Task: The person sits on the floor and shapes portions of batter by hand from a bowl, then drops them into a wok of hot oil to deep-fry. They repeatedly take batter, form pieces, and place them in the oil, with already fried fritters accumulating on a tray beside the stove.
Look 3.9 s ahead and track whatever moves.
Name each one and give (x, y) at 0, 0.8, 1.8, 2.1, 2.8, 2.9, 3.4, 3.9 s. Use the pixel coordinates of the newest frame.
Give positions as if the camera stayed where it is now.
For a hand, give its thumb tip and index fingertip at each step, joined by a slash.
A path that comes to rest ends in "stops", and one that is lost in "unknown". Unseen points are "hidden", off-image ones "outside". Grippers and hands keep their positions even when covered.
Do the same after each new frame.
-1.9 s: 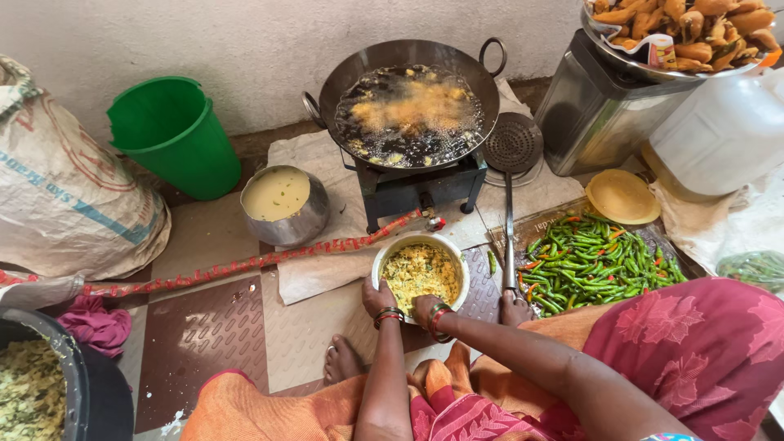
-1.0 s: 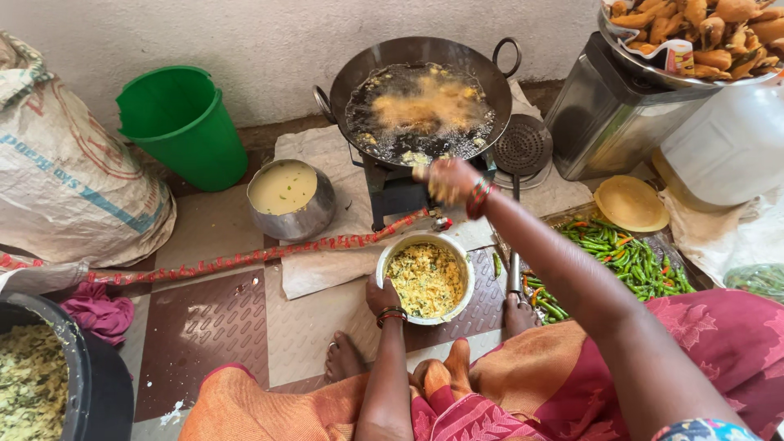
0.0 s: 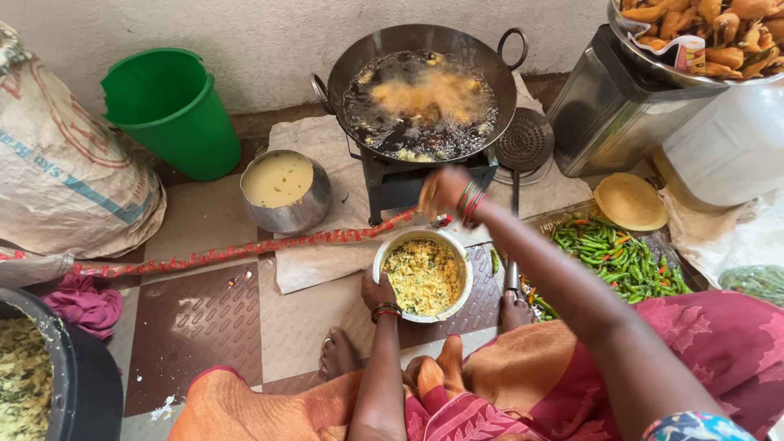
yellow batter portion: hidden hidden (411, 287) (439, 287) (428, 135) (424, 111) (430, 153) hidden
right hand: (428, 206)/(421, 200) (433, 299)/(432, 291) (397, 296)/(398, 296) (433, 300)/(433, 296) (426, 128)/(423, 127) (420, 113)/(428, 119) (428, 125)/(429, 123) (431, 300)/(437, 293)

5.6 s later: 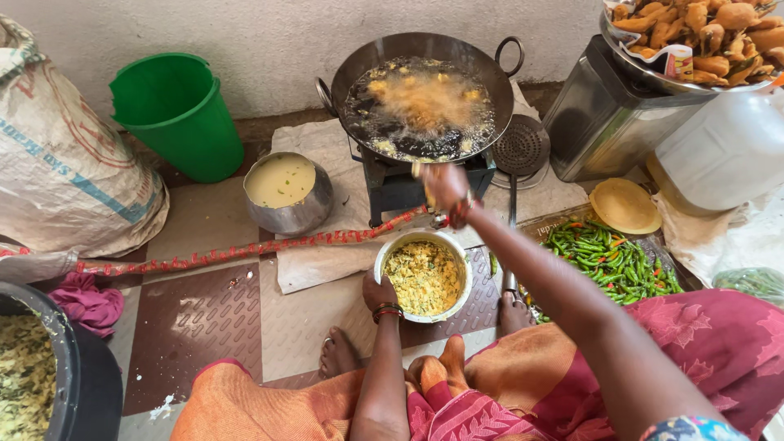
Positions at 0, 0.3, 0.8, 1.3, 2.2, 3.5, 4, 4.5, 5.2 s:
yellow batter portion: (423, 173) (433, 137) hidden hidden hidden hidden hidden hidden hidden
yellow batter portion: hidden hidden hidden (436, 291) (423, 254) hidden hidden hidden hidden
yellow batter portion: hidden hidden hidden hidden hidden hidden hidden (414, 293) (438, 252)
right hand: (419, 170)/(427, 189) (432, 137)/(429, 136) (400, 242)/(401, 243) (438, 306)/(437, 300) (411, 254)/(412, 251) (395, 292)/(384, 281) (431, 300)/(438, 294) (401, 297)/(407, 295) (430, 258)/(427, 264)

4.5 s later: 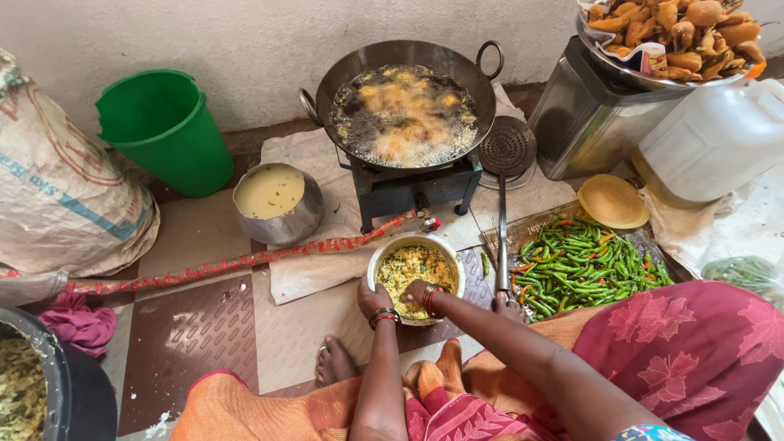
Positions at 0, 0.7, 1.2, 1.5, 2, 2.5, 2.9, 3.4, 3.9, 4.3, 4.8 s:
yellow batter portion: (410, 298) (432, 256) (421, 139) (432, 145) hidden hidden hidden hidden hidden hidden hidden
yellow batter portion: hidden hidden hidden hidden hidden hidden hidden (422, 293) (402, 297) (436, 295) (420, 245)
right hand: (397, 302)/(403, 301) (424, 262)/(422, 269) (409, 137)/(427, 136) (428, 135)/(428, 129) (433, 297)/(432, 289) (419, 320)/(421, 313) (398, 315)/(403, 310) (404, 300)/(407, 295) (382, 296)/(393, 296) (439, 311)/(441, 306) (424, 266)/(409, 253)

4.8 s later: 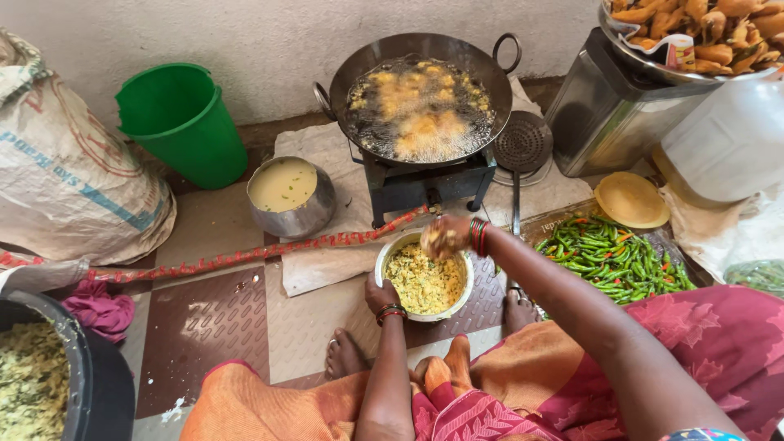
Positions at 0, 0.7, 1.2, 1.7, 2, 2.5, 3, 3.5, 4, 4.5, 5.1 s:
yellow batter portion: (431, 240) (443, 155) hidden hidden hidden hidden hidden hidden hidden hidden hidden
yellow batter portion: hidden hidden hidden hidden hidden hidden hidden (429, 287) (443, 292) (438, 275) (441, 179)
right hand: (434, 261)/(420, 248) (448, 133)/(454, 130) (450, 187)/(452, 178) (401, 318)/(402, 313) (437, 301)/(438, 292) (399, 305)/(403, 303) (417, 301)/(423, 299) (418, 308)/(401, 292) (442, 308)/(446, 303) (426, 282)/(418, 278) (435, 164)/(431, 175)

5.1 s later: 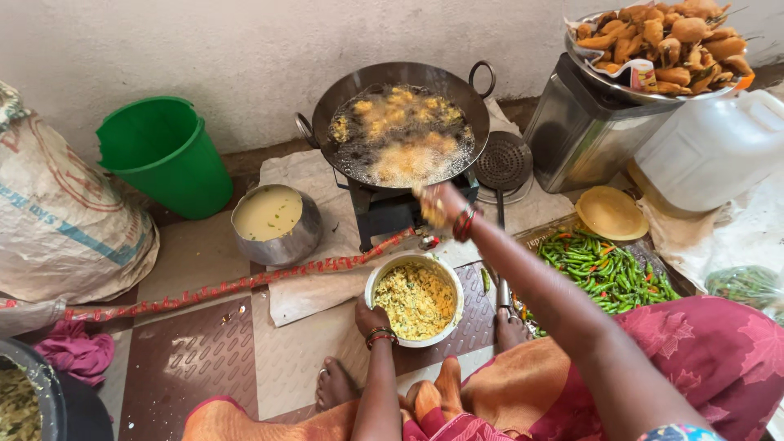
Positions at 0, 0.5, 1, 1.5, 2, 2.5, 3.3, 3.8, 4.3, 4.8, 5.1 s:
yellow batter portion: (426, 200) (440, 153) hidden hidden hidden hidden hidden hidden hidden hidden hidden
yellow batter portion: hidden hidden hidden hidden hidden (433, 308) (421, 304) (432, 182) (442, 164) hidden hidden
right hand: (420, 186)/(416, 196) (439, 153)/(439, 150) (410, 236)/(407, 239) (424, 335)/(425, 330) (409, 329)/(414, 323) (428, 315)/(426, 307) (408, 311)/(407, 318) (418, 172)/(423, 179) (442, 152)/(443, 148) (395, 304)/(390, 297) (390, 339)/(388, 333)

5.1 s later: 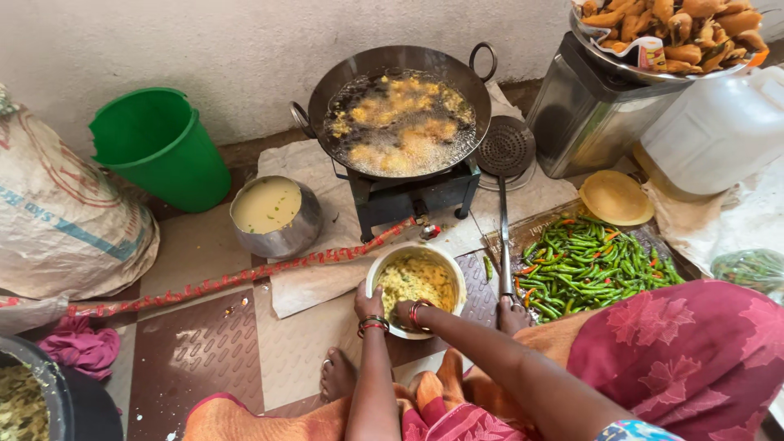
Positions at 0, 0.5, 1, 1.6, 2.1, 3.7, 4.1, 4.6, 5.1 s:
right hand: (394, 327)/(391, 322) (422, 328)/(420, 318) (413, 310)/(412, 302) (418, 329)/(423, 324) (414, 321)/(418, 321) (410, 234)/(411, 244) (395, 319)/(392, 313) (451, 324)/(443, 313) (410, 325)/(410, 314)

